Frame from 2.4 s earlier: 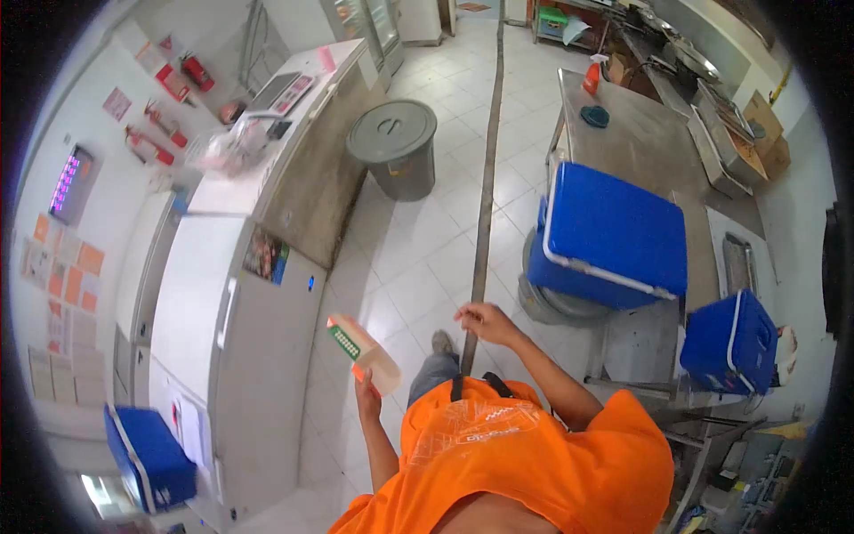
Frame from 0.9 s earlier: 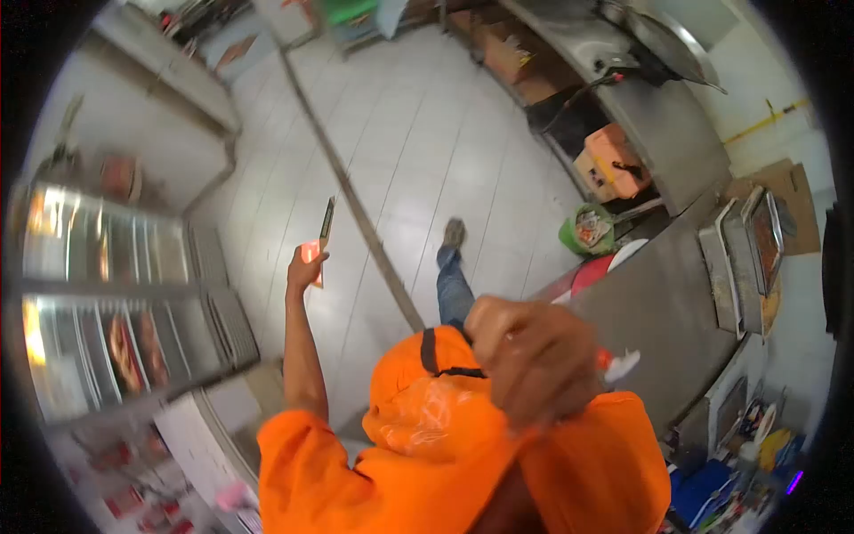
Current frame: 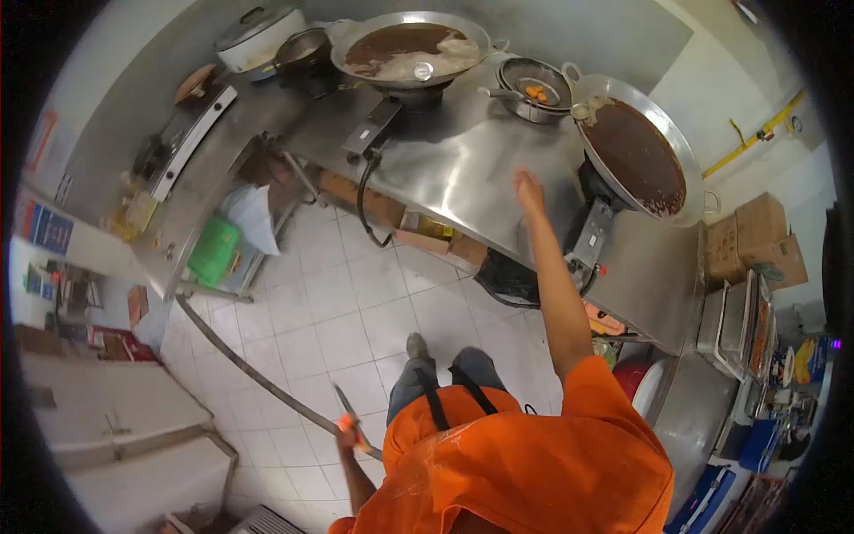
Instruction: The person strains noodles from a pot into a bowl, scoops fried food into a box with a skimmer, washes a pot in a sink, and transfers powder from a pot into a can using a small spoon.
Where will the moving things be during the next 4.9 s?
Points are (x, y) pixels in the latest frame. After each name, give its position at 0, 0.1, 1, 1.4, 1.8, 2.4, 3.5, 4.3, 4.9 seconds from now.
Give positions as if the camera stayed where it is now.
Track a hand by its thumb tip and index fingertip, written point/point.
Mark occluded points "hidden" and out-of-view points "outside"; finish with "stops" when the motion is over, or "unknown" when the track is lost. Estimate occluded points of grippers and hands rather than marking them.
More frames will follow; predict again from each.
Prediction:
small white, green and orange takeout box: (351, 419) (308, 338) (435, 152) (475, 158) (478, 154) (440, 168) (577, 490) outside outside
long-handled mesh skimmer: (536, 91) (536, 91) (536, 91) (522, 157) (499, 176) (546, 95) hidden hidden hidden
golden fried nuggets: (536, 93) (536, 93) (536, 93) (522, 161) (486, 181) (442, 210) (542, 468) outside outside
left hand: (352, 419)/(356, 420) (313, 352)/(303, 345) (424, 160)/(429, 162) (464, 165)/(476, 169) (472, 156)/(490, 160) (424, 167)/(444, 176) (579, 485)/(568, 493) outside outside
right hand: (520, 168)/(517, 171) (538, 131)/(536, 136) (524, 124)/(520, 125) (475, 208)/(469, 210) (459, 253)/(473, 239) (513, 150)/(519, 143) outside outside outside

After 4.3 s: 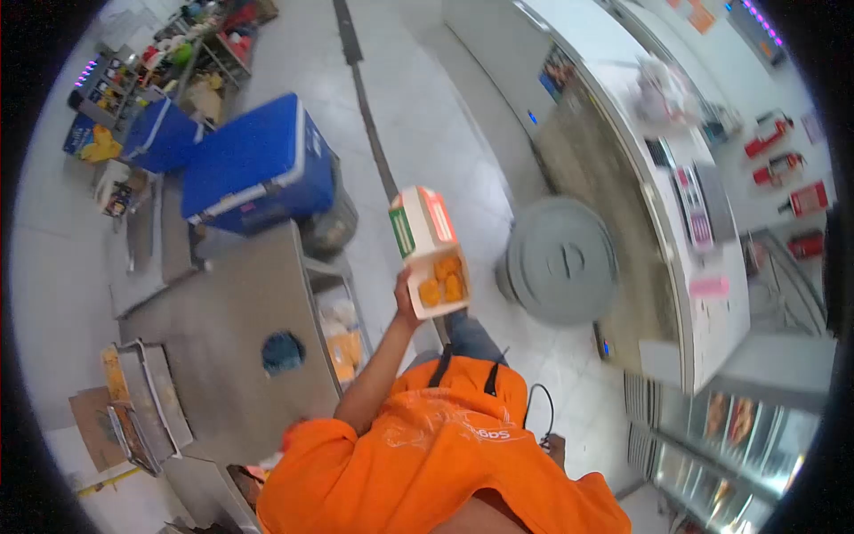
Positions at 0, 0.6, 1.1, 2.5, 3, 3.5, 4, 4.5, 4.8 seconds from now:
small white, green and orange takeout box: (430, 252) (358, 56) (325, 1) outside (226, 2) (216, 10) stops
golden fried nuggets: (442, 283) (364, 62) (330, 2) outside (232, 1) (222, 7) stops
left hand: (406, 268)/(435, 258) (344, 60)/(363, 61) (310, 10)/(321, 11) (270, 21)/(273, 21) (236, 7)/(237, 9) outside/(227, 4) (225, 0)/(226, 1) (203, 12)/(202, 14) (195, 11)/(194, 12)
right hand: (546, 432)/(543, 432) (396, 54)/(394, 60) outside outside outside (225, 1)/(224, 3) outside (179, 30)/(173, 35) (178, 29)/(175, 31)

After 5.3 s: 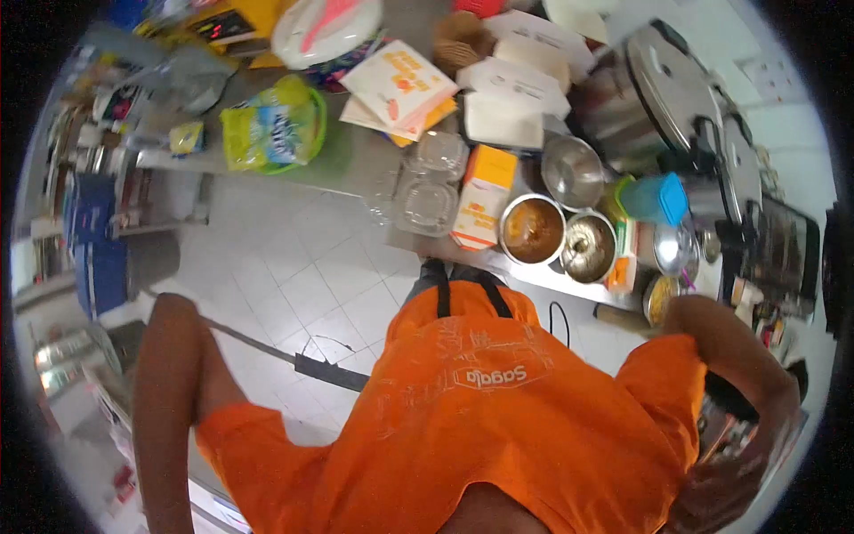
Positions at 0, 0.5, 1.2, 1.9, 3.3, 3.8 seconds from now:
metal fork: (671, 308) (671, 308) (677, 309) (661, 308) (667, 331) (661, 299)
left hand: (351, 500)/(357, 482) (603, 420)/(607, 394) (542, 320)/(541, 319) (653, 302)/(651, 293) stops
right hand: (686, 446)/(688, 417) (696, 416)/(694, 400) (683, 327)/(693, 324) (666, 324)/(673, 313) (674, 351)/(675, 340) (672, 303)/(672, 298)

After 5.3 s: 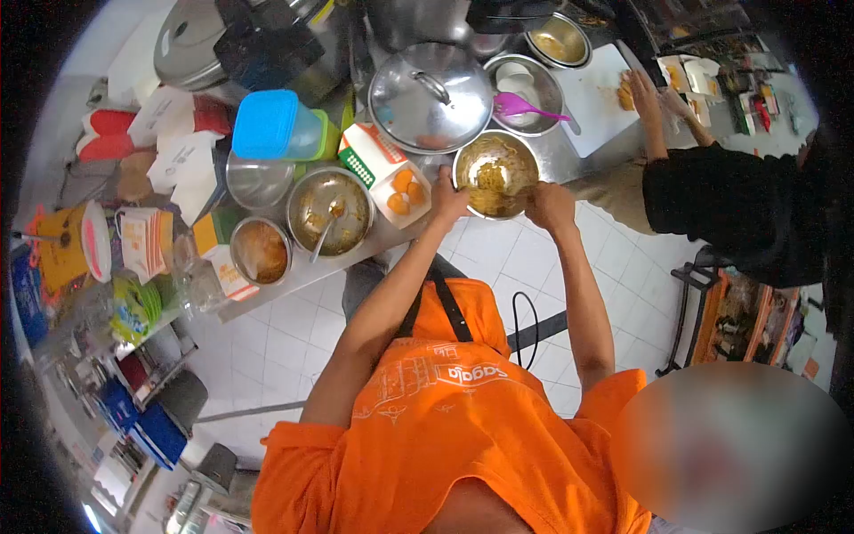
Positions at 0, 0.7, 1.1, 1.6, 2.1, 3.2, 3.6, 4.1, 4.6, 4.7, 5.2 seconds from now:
steel noodle mixing bowl: (495, 174) (316, 270) (180, 384) (173, 384) (154, 333) (141, 309) stops
metal fork: (507, 195) (312, 290) (166, 360) (155, 372) (137, 321) (95, 342) hidden hidden hidden hidden hidden
portion of yellow noodles: (491, 183) (319, 257) (176, 375) (172, 379) (155, 333) (142, 308) (142, 308) (142, 308) hidden hidden hidden
large yellow-orange takeout box: hidden hidden hidden hidden hidden (136, 297) (165, 291) (214, 318) (301, 276) (312, 268) (394, 262)
green plastic basket with Nestea packets: (132, 308) (132, 308) (132, 308) (127, 312) (114, 308) stops
left hand: (471, 188)/(458, 174) (285, 311)/(268, 279) (188, 410)/(185, 408) (182, 403)/(181, 403) (157, 354)/(159, 356) (117, 345)/(115, 333) (130, 348)/(120, 329) (153, 370)/(141, 326) (260, 338)/(238, 324) (295, 333)/(279, 312) (346, 330)/(360, 294)
right hand: (529, 195)/(532, 197) (406, 249)/(392, 225) (154, 305)/(161, 300) (124, 298)/(132, 294) (116, 310)/(108, 291) (129, 338)/(110, 314) (166, 313)/(159, 286) (214, 307)/(178, 285) (359, 308)/(365, 298) (366, 312)/(370, 303) (473, 319)/(481, 302)

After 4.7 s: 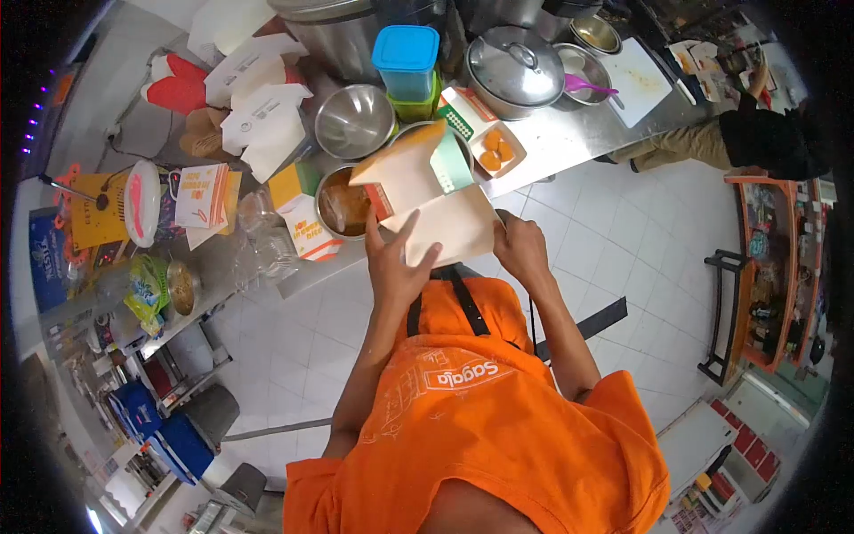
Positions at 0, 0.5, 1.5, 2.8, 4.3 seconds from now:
steel noodle mixing bowl: (181, 287) (181, 287) hidden (181, 288) (666, 104)
portion of yellow noodles: hidden hidden hidden (187, 282) (645, 96)
large yellow-orange takeout box: (427, 198) (511, 188) (641, 98) (643, 75) (643, 75)
left hand: (422, 247)/(411, 216) (479, 243)/(500, 197) (647, 115)/(649, 102) (199, 298)/(204, 301) (640, 110)/(633, 98)
right hand: (497, 225)/(496, 221) (588, 236)/(590, 223) (669, 109)/(668, 108) (295, 257)/(293, 256) (678, 139)/(676, 137)

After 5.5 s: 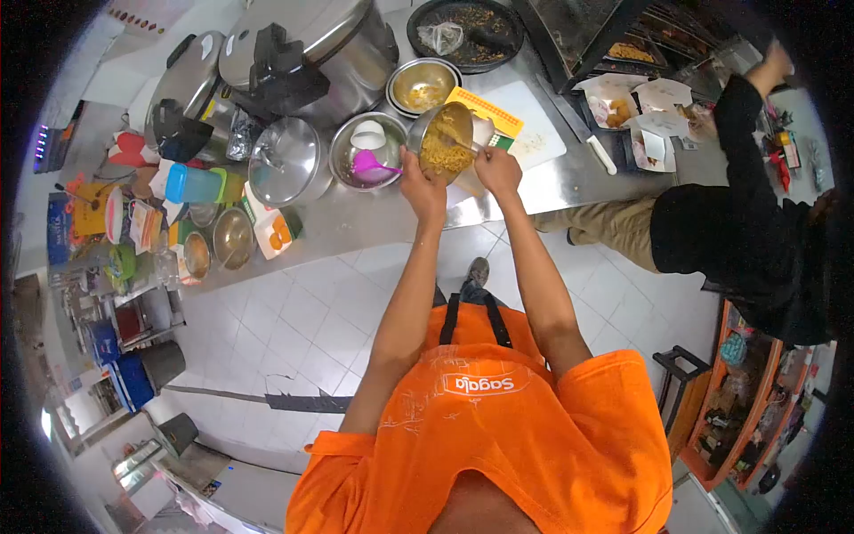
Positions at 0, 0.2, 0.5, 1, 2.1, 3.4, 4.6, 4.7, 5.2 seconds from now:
small white, green and orange takeout box: (268, 223) (268, 223) (268, 223) (268, 223) (268, 223) (268, 223) (434, 179) (427, 169) (439, 136)
golden fried nuggets: (279, 234) (279, 234) (279, 234) (279, 234) (279, 234) (279, 234) (439, 209) (430, 197) (440, 163)
steel noodle mixing bowl: (442, 142) (445, 142) (440, 135) (431, 133) (423, 153) (294, 353) (310, 336) (312, 339) (284, 360)
metal fork: (466, 144) (484, 160) (483, 160) (467, 165) (490, 168) (313, 332) (331, 320) (333, 322) (293, 338)
left hand: (428, 173)/(417, 154) (429, 172)/(419, 154) (422, 167)/(417, 150) (412, 173)/(405, 150) (408, 190)/(396, 167) (300, 377)/(295, 384) (312, 359)/(304, 361) (318, 363)/(307, 364) (293, 384)/(290, 385)
right hand: (482, 156)/(482, 156) (501, 172)/(502, 173) (501, 167)/(500, 167) (488, 170)/(490, 171) (502, 175)/(509, 179) (391, 214)/(389, 208) (466, 217)/(466, 204) (458, 201)/(460, 190) (429, 222)/(434, 219)

